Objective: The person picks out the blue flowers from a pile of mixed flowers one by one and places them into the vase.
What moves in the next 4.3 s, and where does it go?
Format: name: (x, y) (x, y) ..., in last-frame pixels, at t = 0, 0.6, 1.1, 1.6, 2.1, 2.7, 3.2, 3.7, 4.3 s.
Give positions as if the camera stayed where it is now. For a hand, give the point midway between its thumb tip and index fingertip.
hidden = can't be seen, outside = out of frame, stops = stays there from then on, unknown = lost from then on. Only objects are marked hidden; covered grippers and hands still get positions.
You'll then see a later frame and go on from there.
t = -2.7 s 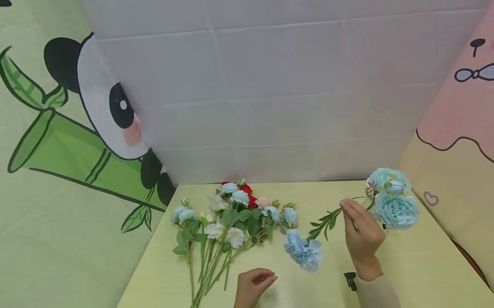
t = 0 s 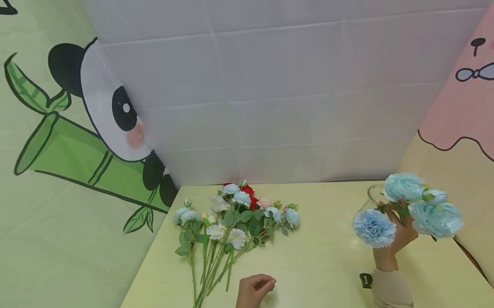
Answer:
left hand: (268, 279) (270, 282) (269, 283) (264, 280) (262, 278) (245, 267) (215, 247) (210, 250) (214, 253)
right hand: (386, 203) (386, 209) (373, 223) (359, 235) (348, 241) (324, 246) (316, 250) stops

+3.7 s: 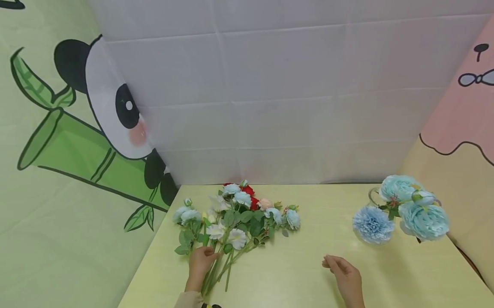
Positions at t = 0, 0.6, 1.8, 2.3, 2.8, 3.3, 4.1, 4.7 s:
light blue peony stem: (235, 210) (235, 209) (241, 206) (243, 210) (241, 211) (240, 210) (242, 210) (243, 203)
right hand: (318, 253) (318, 255) (318, 257) (318, 259) stops

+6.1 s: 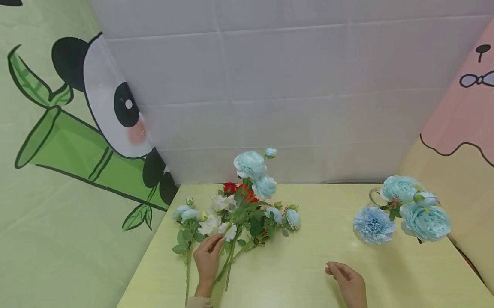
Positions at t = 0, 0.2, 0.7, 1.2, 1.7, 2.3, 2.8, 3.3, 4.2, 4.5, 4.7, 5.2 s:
light blue peony stem: (250, 192) (251, 190) (257, 188) (263, 189) (264, 187) (274, 186) (282, 189) (288, 193) (287, 195) (291, 194) (294, 194) (299, 191)
left hand: (218, 236) (222, 236) (233, 236) (247, 241) (254, 241) (260, 241) (266, 244) (268, 247) (269, 249) (270, 248) stops
right hand: (320, 260) (320, 259) (319, 253) (317, 240) (309, 219) (294, 201) (286, 203) (287, 207) (287, 208) (290, 207) (291, 206) (300, 203)

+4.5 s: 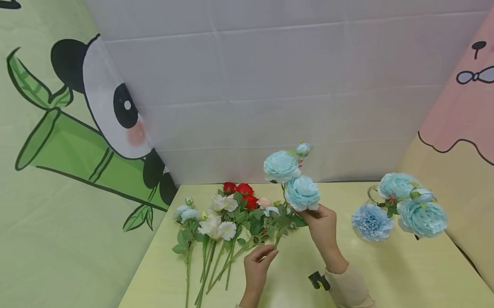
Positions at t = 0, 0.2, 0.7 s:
right hand: (288, 205) (290, 204) (299, 202)

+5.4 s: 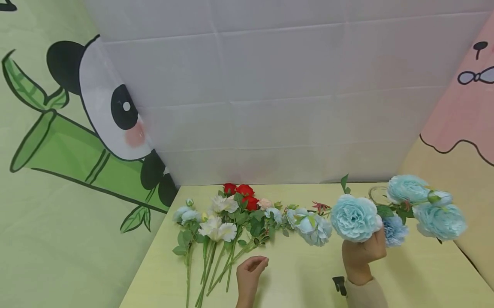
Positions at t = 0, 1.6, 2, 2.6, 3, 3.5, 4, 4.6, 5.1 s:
left hand: (260, 256) (259, 257) (258, 257) (256, 258) (254, 257) (247, 256) (238, 255) (232, 255) (237, 252)

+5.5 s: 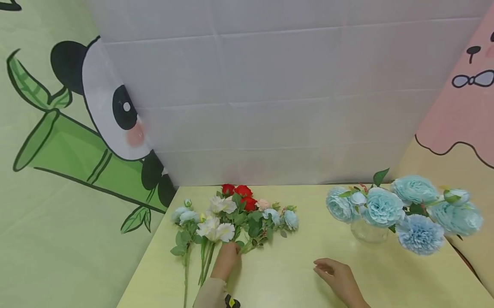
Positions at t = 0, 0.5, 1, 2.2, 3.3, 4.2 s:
light blue peony stem: (269, 223) (270, 223) (268, 213) (259, 178) (285, 193) (307, 209)
left hand: (228, 252) (225, 252) (233, 245) (234, 223) (245, 230) (256, 241)
right hand: (306, 265) (307, 264) (308, 265) (312, 261) (312, 247) (301, 223)

